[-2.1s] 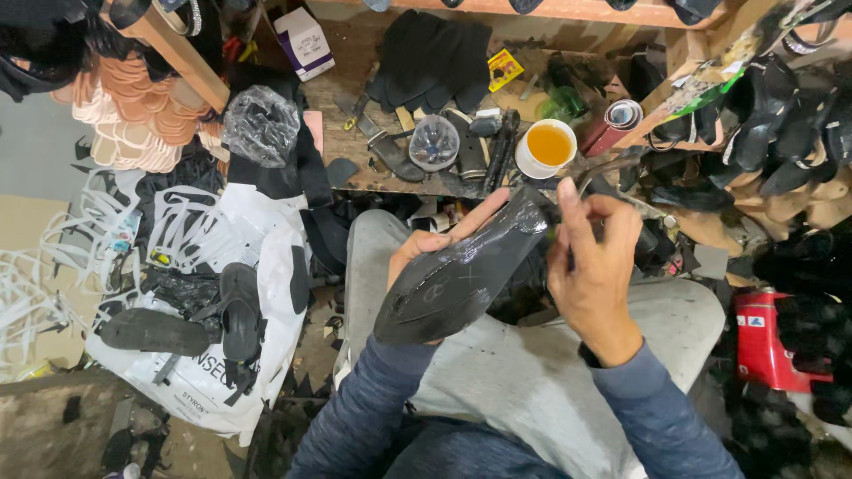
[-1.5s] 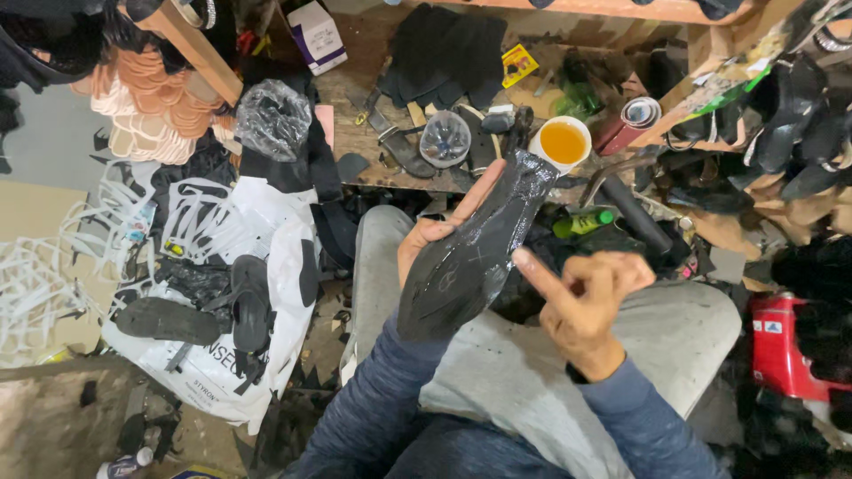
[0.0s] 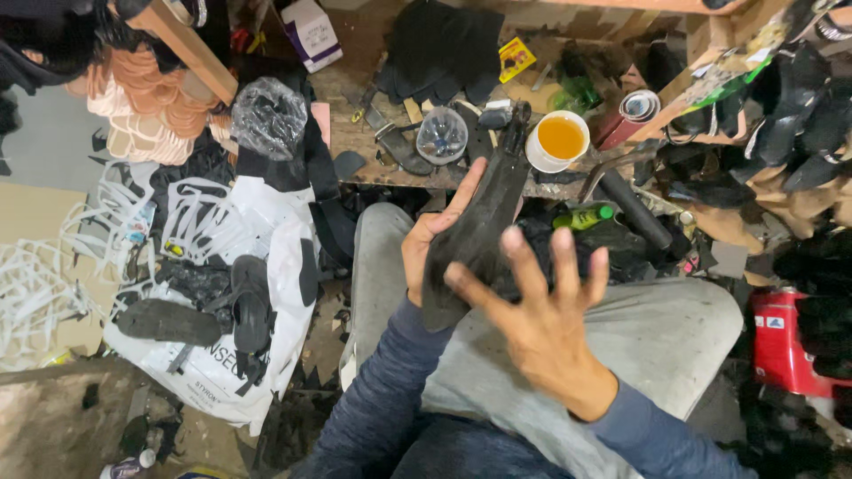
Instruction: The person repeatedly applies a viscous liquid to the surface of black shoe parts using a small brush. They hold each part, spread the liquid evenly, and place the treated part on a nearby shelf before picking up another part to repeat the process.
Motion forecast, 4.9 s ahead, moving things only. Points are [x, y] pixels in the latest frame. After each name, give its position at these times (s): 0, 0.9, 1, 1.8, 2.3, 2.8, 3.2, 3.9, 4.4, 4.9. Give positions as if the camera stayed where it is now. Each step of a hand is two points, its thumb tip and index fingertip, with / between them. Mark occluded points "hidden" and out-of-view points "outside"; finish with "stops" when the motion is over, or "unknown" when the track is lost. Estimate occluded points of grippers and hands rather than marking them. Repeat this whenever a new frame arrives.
black pointed shoe sole: [475, 237] [493, 236] [509, 228] [756, 84] outside hidden hidden hidden hidden hidden
left hand: [442, 217]/[485, 160] [459, 217]/[524, 155] [481, 203]/[541, 142] [518, 137]/[511, 114] [502, 156]/[488, 155] [438, 186]/[437, 181] [414, 142]/[403, 138] [394, 146]/[372, 140] [369, 155]/[366, 154] [367, 133]/[376, 119]
right hand: [516, 286]/[460, 262] [624, 199]/[601, 130] [630, 203]/[590, 152] [787, 69]/[818, 54] outside [651, 79]/[668, 60] [528, 115]/[530, 96] [481, 129]/[484, 109] [508, 106]/[500, 82] [515, 108]/[507, 100]

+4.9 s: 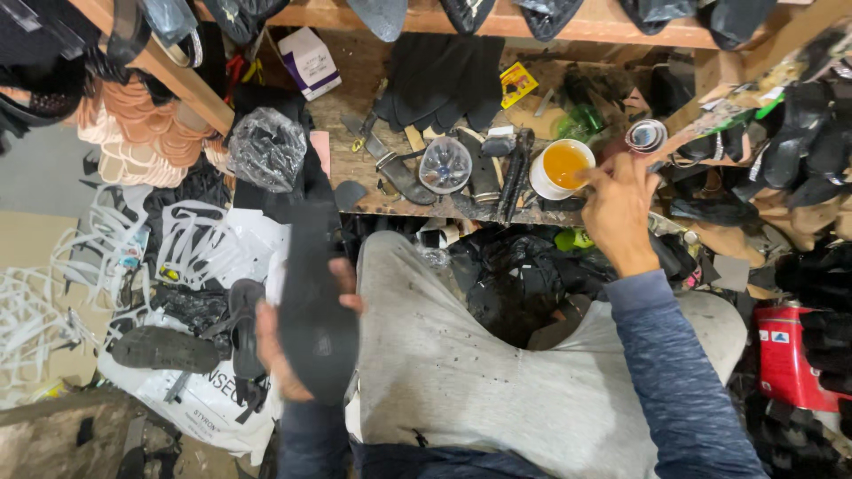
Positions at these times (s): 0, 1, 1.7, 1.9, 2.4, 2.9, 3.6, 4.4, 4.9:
black pointed shoe sole: [317, 295] [495, 282] [466, 369] [468, 401] [477, 376] [441, 320] [476, 292] [503, 292] [521, 277]
left hand: [266, 300]/[288, 265] [439, 272]/[493, 211] [441, 325]/[488, 266] [436, 362]/[523, 305] [431, 357]/[511, 276] [414, 310]/[437, 278] [440, 303]/[467, 250] [474, 276]/[505, 226] [485, 273]/[515, 230]
right hand: [597, 194]/[579, 178] [559, 366]/[523, 320] [577, 368]/[596, 278] [597, 336]/[603, 297] [579, 342]/[541, 323] [584, 209]/[563, 173] [537, 354]/[514, 319] [569, 356]/[532, 328] [558, 385]/[514, 349]

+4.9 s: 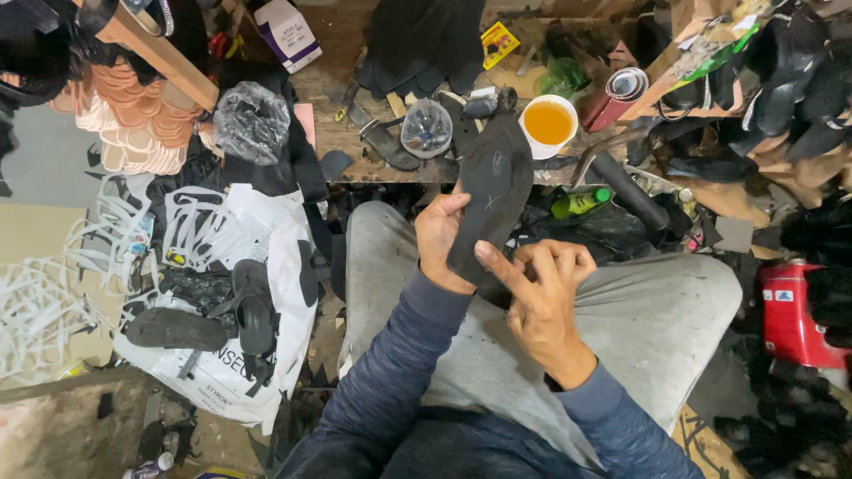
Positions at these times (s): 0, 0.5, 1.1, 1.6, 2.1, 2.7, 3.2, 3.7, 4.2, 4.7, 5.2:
black pointed shoe sole: [491, 200] [473, 186] [441, 249] [435, 244] [436, 248] [419, 243] [435, 230] [455, 218] [459, 210] [438, 213] [449, 235]
left hand: [459, 197]/[485, 159] [440, 186]/[463, 133] [414, 207]/[456, 174] [387, 227]/[462, 163] [382, 231]/[459, 161] [375, 222]/[421, 170] [387, 217]/[428, 173] [401, 205]/[453, 154] [396, 212]/[458, 149] [391, 210]/[444, 139] [398, 216]/[450, 160]
right hand: [521, 284]/[478, 246] [520, 298]/[471, 260] [537, 247]/[526, 162] [542, 241]/[514, 202] [522, 251]/[484, 214] [567, 168]/[544, 127] [564, 139]/[547, 118] [504, 247]/[479, 196] [501, 268]/[465, 231] [490, 285]/[423, 259] [502, 271]/[448, 239]

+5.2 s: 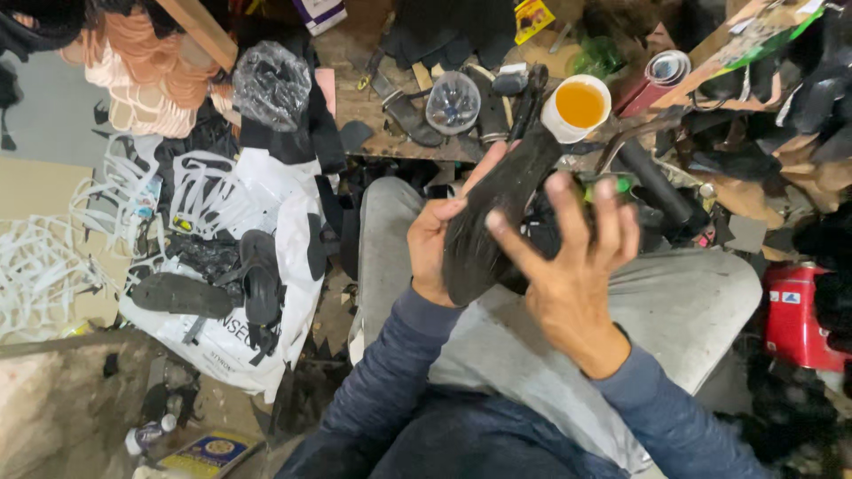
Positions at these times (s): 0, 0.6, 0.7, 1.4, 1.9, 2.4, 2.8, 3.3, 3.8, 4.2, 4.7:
black pointed shoe sole: [495, 216] [674, 182] [703, 173] hidden hidden hidden hidden hidden hidden hidden hidden
black pointed shoe sole: hidden hidden hidden hidden hidden hidden [329, 199] [390, 159] [477, 129] [476, 130] [459, 123]
left hand: [447, 194]/[500, 140] [660, 177]/[670, 120] [675, 182]/[689, 122] [456, 166]/[443, 159] [369, 199]/[369, 194] [362, 205]/[347, 198] [321, 201]/[322, 177] [356, 146]/[397, 113] [450, 112]/[494, 89] [445, 112]/[488, 85] [420, 115]/[453, 83]
right hand: [544, 256]/[493, 220] [701, 196]/[735, 157] [745, 180]/[772, 144] unknown

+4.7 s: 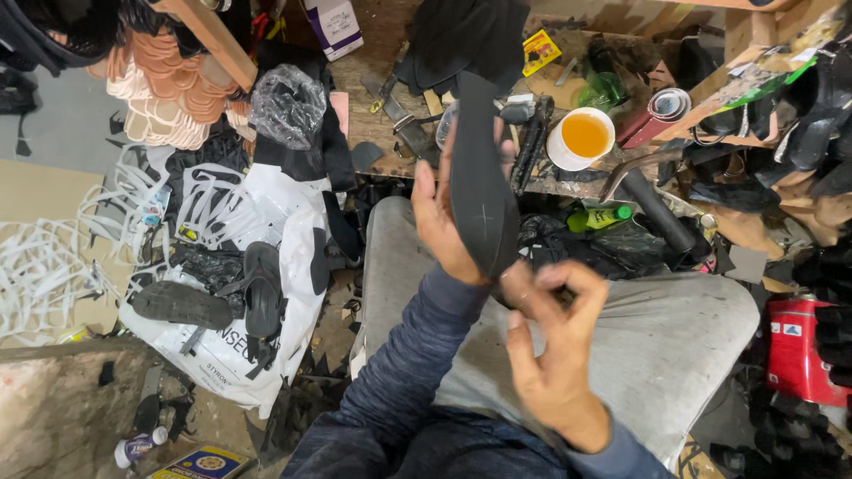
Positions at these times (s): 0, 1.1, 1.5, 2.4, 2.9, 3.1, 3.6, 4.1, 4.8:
black pointed shoe sole: [481, 180] [480, 266] [468, 239] [488, 218] [520, 222] [509, 214] [504, 220] [490, 216] [444, 282]
left hand: [426, 168]/[474, 124] [452, 247]/[486, 221] [438, 229]/[473, 226] [462, 219]/[483, 195] [484, 226]/[515, 179] [478, 229]/[507, 174] [473, 229]/[497, 187] [464, 233]/[488, 168] [408, 222]/[448, 180]
right hand: [509, 321]/[503, 265] [606, 226]/[578, 197] [548, 246]/[528, 236] [613, 183]/[592, 165] [582, 258]/[564, 211] [562, 285]/[538, 247] [536, 296]/[494, 265] [533, 312]/[483, 274] [516, 317]/[517, 207]

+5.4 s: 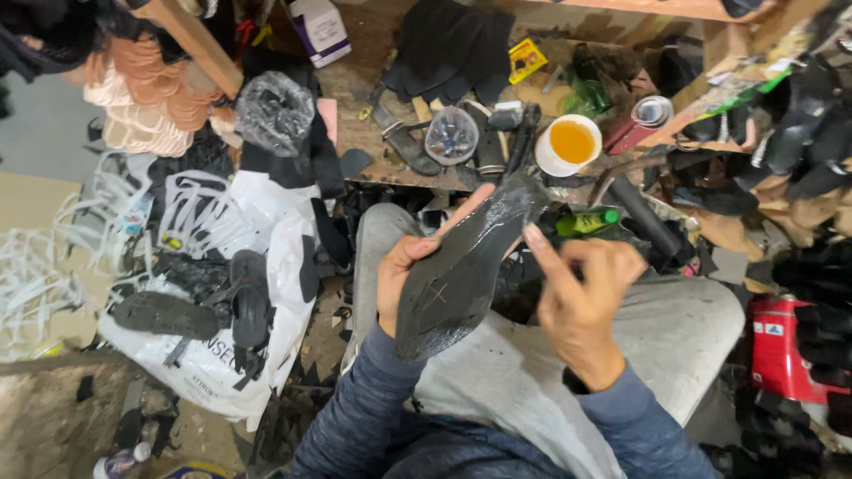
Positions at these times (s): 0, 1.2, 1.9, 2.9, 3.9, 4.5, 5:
black pointed shoe sole: [463, 270] [479, 272] [478, 258] [653, 245] hidden hidden hidden
left hand: [427, 246]/[495, 195] [440, 240]/[494, 184] [443, 239]/[487, 189] [644, 255]/[641, 172] [456, 194]/[458, 185] [390, 189]/[396, 169] [449, 231]/[421, 198]
right hand: [561, 259]/[542, 215] [538, 282]/[503, 249] [522, 306]/[466, 289] [657, 277]/[697, 237] outside [564, 253]/[583, 214] [456, 243]/[462, 179]

